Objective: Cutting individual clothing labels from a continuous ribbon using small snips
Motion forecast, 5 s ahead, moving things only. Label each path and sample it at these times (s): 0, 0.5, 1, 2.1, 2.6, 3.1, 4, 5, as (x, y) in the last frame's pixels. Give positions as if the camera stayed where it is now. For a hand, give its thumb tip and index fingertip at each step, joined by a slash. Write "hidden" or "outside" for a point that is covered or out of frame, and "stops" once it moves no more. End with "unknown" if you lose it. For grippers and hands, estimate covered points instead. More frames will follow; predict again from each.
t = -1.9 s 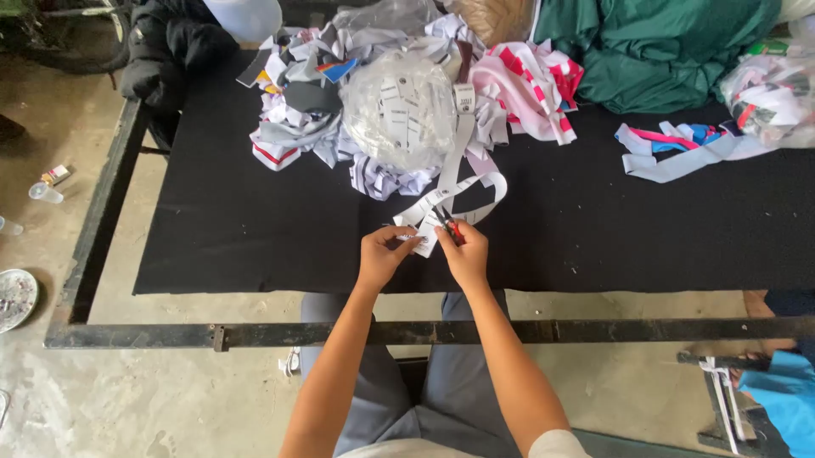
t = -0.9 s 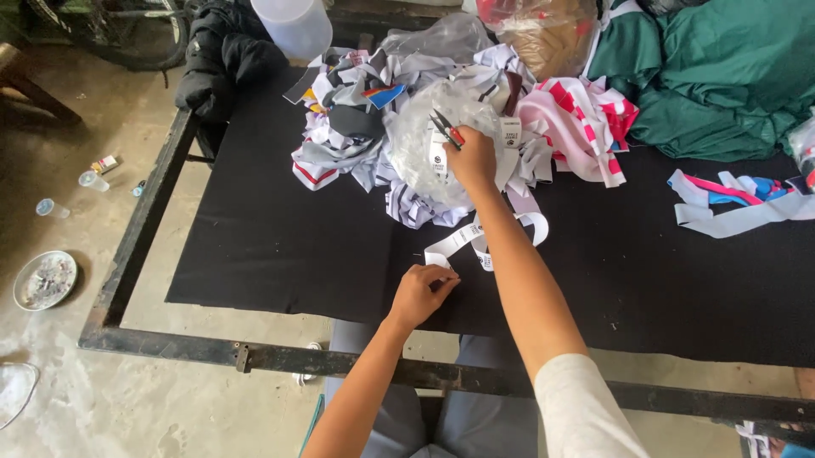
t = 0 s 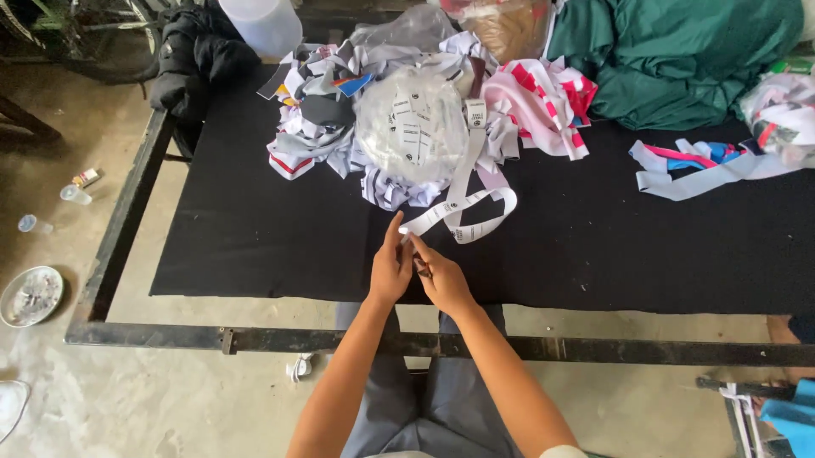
small red-handled snips: (424, 267) (436, 267) (496, 261) (430, 299) (462, 260) (490, 251) (512, 254) (547, 322)
long white printed label ribbon: (469, 201) (469, 198) (471, 226) (440, 227) (445, 218) (464, 235) (428, 214) (435, 212)
left hand: (407, 246)/(398, 215) (419, 252)/(413, 216) (397, 244)/(396, 226) (415, 243)/(419, 258) (417, 240)/(414, 240) (450, 265)/(452, 268) (382, 236)/(385, 228) (387, 237)/(389, 229)
right hand: (419, 263)/(412, 237) (424, 259)/(417, 232) (489, 246)/(509, 218) (418, 279)/(411, 275) (453, 246)/(449, 225) (480, 235)/(469, 230) (499, 235)/(492, 221) (513, 287)/(523, 242)

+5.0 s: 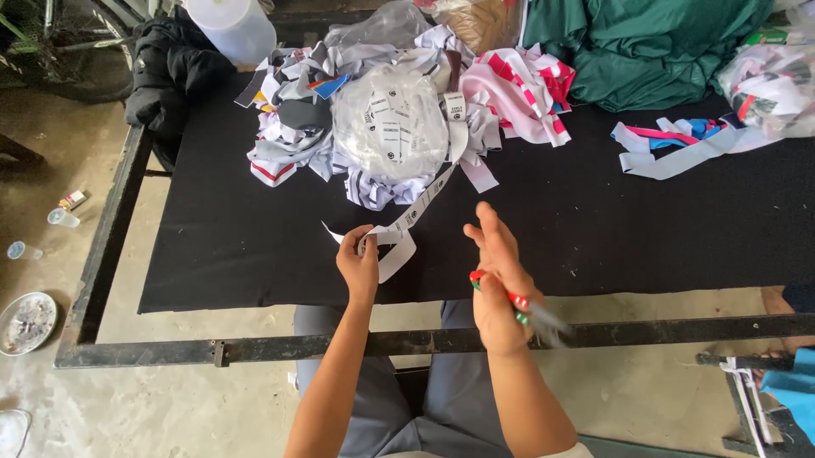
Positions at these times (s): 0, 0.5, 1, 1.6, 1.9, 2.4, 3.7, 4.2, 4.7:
small red-handled snips: (522, 309) (492, 356) (446, 284) (419, 243) (485, 196) (545, 176) (427, 279) (426, 276) (454, 250)
long white printed label ribbon: (416, 209) (416, 210) (414, 211) (444, 207) (438, 225) (466, 209) (458, 215) (463, 215) (466, 214)
left hand: (370, 238)/(372, 229) (370, 238)/(372, 229) (371, 236)/(373, 228) (405, 244)/(407, 237) (410, 247)/(405, 246) (397, 235)/(393, 238) (420, 252)/(415, 253) (421, 258)/(416, 262) (422, 257)/(418, 253)
right hand: (488, 277)/(492, 231) (465, 306)/(468, 282) (481, 417)/(476, 428) (430, 243)/(419, 233) (483, 196)/(482, 197) (533, 190)/(542, 181) (426, 270)/(411, 247) (428, 272)/(411, 242) (450, 244)/(455, 211)

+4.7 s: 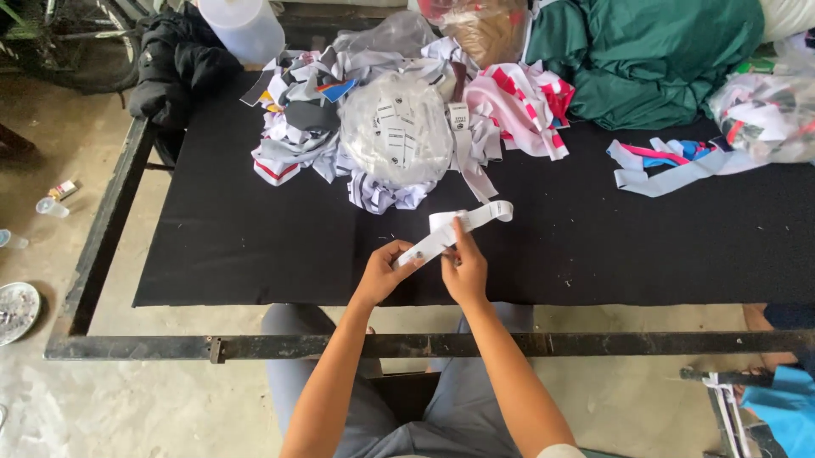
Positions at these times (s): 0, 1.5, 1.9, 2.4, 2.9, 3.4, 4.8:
small red-handled snips: (453, 256) (498, 252) (519, 259) (558, 264) (564, 268) (568, 260) (412, 290)
long white printed label ribbon: (466, 221) (462, 233) (468, 231) (463, 235) (466, 249) (473, 233) (453, 213)
left hand: (422, 262)/(418, 258) (387, 240)/(386, 238) (357, 237)/(359, 235) (365, 237)/(368, 235) (368, 243)/(371, 243) (373, 238)/(376, 230) (392, 242)/(389, 240)
right hand: (449, 250)/(455, 218) (489, 243)/(519, 221) (507, 246)/(539, 225) (527, 244)/(538, 231) (538, 251)/(552, 241) (540, 243)/(562, 228) (419, 277)/(402, 250)

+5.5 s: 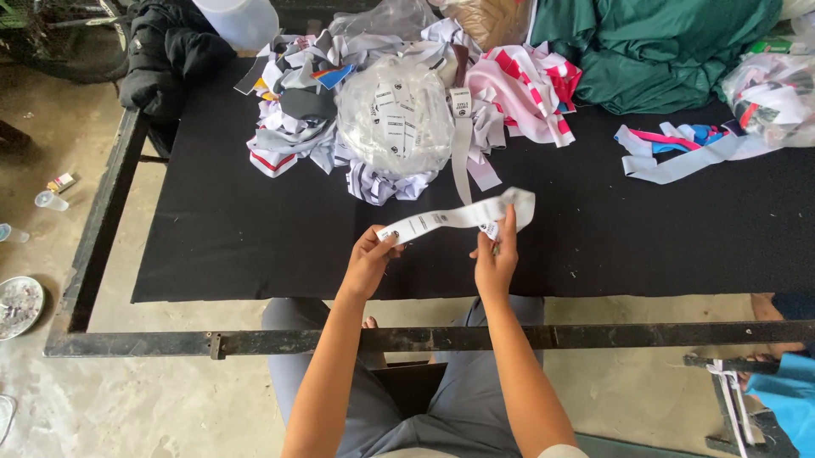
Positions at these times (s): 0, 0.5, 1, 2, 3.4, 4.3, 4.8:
small red-handled snips: (495, 248) (439, 269) (464, 251) (439, 242) stops
long white printed label ribbon: (469, 216) (458, 200) stops
left hand: (393, 236)/(392, 235) (397, 239)/(397, 237) (406, 247)/(410, 226) (414, 251)/(410, 227) (426, 257)/(424, 232) stops
right hand: (483, 235)/(512, 207) (423, 263)/(421, 231) (435, 255)/(430, 224) (443, 240)/(436, 237) (440, 239)/(435, 244) stops

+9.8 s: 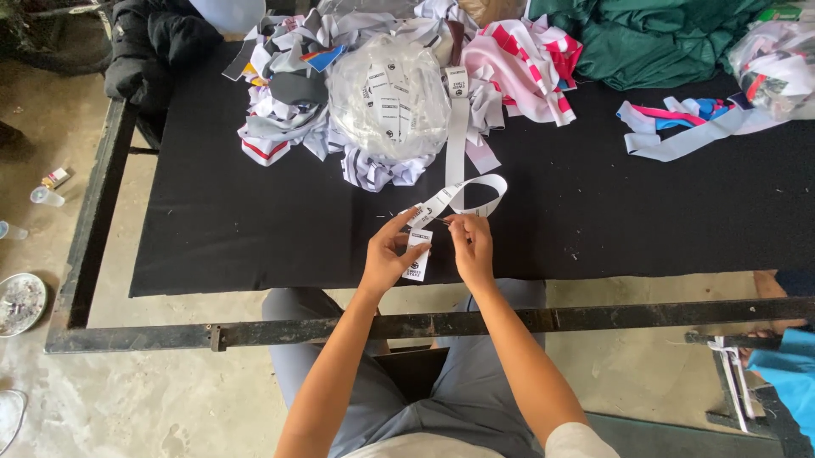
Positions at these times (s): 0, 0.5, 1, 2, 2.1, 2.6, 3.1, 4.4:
small red-handled snips: (448, 223) (453, 236) (463, 232) (450, 225) (439, 224) (435, 226) (433, 229) (447, 236)
left hand: (428, 249)/(418, 210) (433, 256)/(429, 222) (432, 247)/(425, 216) (421, 235)/(425, 228) (422, 233)/(424, 228) (425, 233)/(427, 229) (423, 234)/(424, 231) (425, 237)/(421, 222)
right hand: (449, 223)/(445, 223) (431, 235)/(438, 226) (440, 229)/(445, 230) (443, 227)/(436, 224) (450, 224)/(437, 216) (439, 226)/(440, 222) (436, 230)/(438, 225) (437, 234)/(438, 230)

